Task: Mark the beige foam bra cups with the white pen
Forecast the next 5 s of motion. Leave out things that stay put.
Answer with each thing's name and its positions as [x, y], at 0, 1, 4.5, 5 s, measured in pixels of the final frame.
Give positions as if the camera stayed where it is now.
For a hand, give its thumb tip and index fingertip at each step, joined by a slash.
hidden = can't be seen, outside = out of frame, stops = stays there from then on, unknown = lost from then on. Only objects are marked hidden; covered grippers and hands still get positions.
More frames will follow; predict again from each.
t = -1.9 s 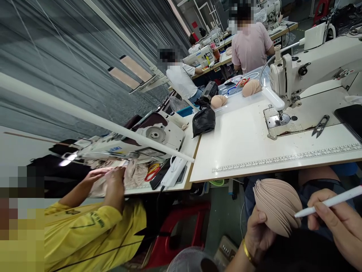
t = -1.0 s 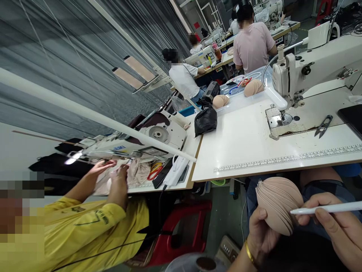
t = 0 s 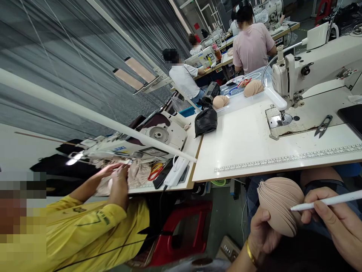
stack of beige foam bra cups: [281, 205] [283, 203] [246, 115] [246, 115]
black plastic bag: [206, 122] [206, 122] [213, 125] [222, 140]
left hand: [269, 212]/[283, 196] [271, 210]/[280, 187] [211, 131]/[203, 120] [216, 161]/[206, 137]

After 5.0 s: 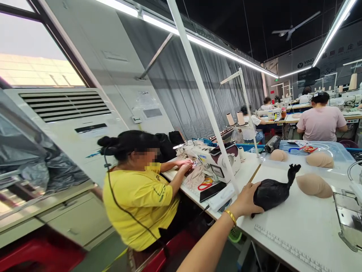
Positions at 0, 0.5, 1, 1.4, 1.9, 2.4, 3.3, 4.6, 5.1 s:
black plastic bag: [273, 193] [277, 200] [272, 189] [270, 169] [269, 167] [264, 173] [327, 158] [336, 203] [336, 203]
stack of beige foam bra cups: hidden hidden hidden hidden hidden hidden [281, 207] [321, 241] [341, 248]
left hand: [263, 213]/[261, 182] [260, 214]/[266, 203] [268, 189]/[256, 168] [287, 209]/[262, 178] [281, 201]/[261, 175] [283, 186]/[281, 184] [294, 228]/[286, 199] [308, 220]/[303, 214] [339, 251]/[328, 221]

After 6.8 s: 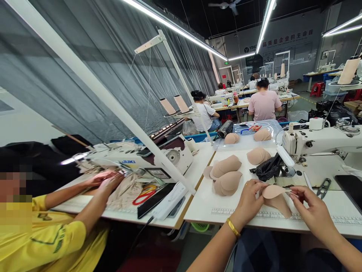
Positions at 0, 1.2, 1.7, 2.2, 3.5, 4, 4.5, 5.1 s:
stack of beige foam bra cups: [277, 199] [273, 208] [274, 208] [281, 198] [273, 198] stops
stack of beige foam bra cups: [227, 184] [227, 184] [227, 184] [227, 184] [227, 184] [227, 184] [238, 190] [238, 196]
left hand: [264, 197]/[270, 186] [267, 196]/[266, 188] [267, 195]/[267, 187] [275, 199]/[275, 199] [259, 183]/[260, 178] [220, 186]/[219, 177] [237, 203]/[233, 184] [239, 205]/[229, 185]
right hand: [292, 196]/[291, 192] [302, 223]/[309, 209] [304, 224]/[309, 209] [297, 207]/[297, 205] [291, 208]/[281, 209] unknown

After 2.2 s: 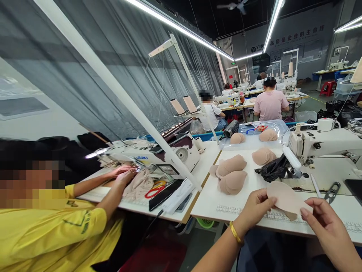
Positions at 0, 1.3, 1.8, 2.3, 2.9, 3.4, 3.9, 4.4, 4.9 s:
stack of beige foam bra cups: [286, 199] [277, 199] [275, 200] [275, 200] [275, 200] [280, 201] stops
stack of beige foam bra cups: [232, 182] [232, 182] [232, 182] [242, 189] [242, 195] [257, 190] hidden hidden hidden
single beige foam bra cup: hidden hidden hidden hidden hidden [230, 195] [245, 196] [246, 196] [255, 190]
left hand: [280, 199]/[280, 200] [263, 183]/[265, 178] [225, 184]/[224, 176] [242, 202]/[238, 182] [244, 204]/[234, 183] [229, 191]/[228, 175] [246, 214]/[250, 204] [242, 189]/[238, 188] [244, 184]/[241, 187]
right hand: [303, 209]/[302, 207] [296, 210]/[286, 211] unknown

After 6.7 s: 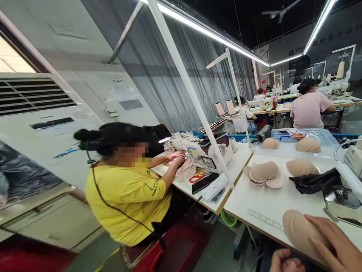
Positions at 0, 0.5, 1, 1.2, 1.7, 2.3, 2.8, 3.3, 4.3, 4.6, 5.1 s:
stack of beige foam bra cups: [303, 233] [319, 270] outside outside outside outside outside outside outside outside outside

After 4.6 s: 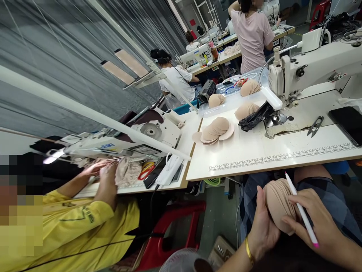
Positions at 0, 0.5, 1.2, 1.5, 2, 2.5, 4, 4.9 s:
white pen with pink end: [301, 210] [311, 214] [323, 181] [326, 180] [325, 183] [324, 189] [325, 201] [322, 194]
stack of beige foam bra cups: [281, 206] [280, 205] [283, 216] [284, 218] [285, 219] [285, 217] stops
left hand: [261, 186]/[281, 185] [264, 200]/[267, 179] [269, 225]/[269, 190] [271, 229]/[271, 190] [272, 232]/[273, 191] [273, 230]/[272, 191] [276, 236]/[273, 192] [278, 234]/[274, 190]
right hand: [287, 216]/[287, 201] [297, 209]/[293, 201] [314, 174]/[313, 190] [320, 173]/[316, 190] [315, 177]/[316, 195] [315, 184]/[313, 200] [311, 196]/[312, 219] [310, 190]/[309, 210]

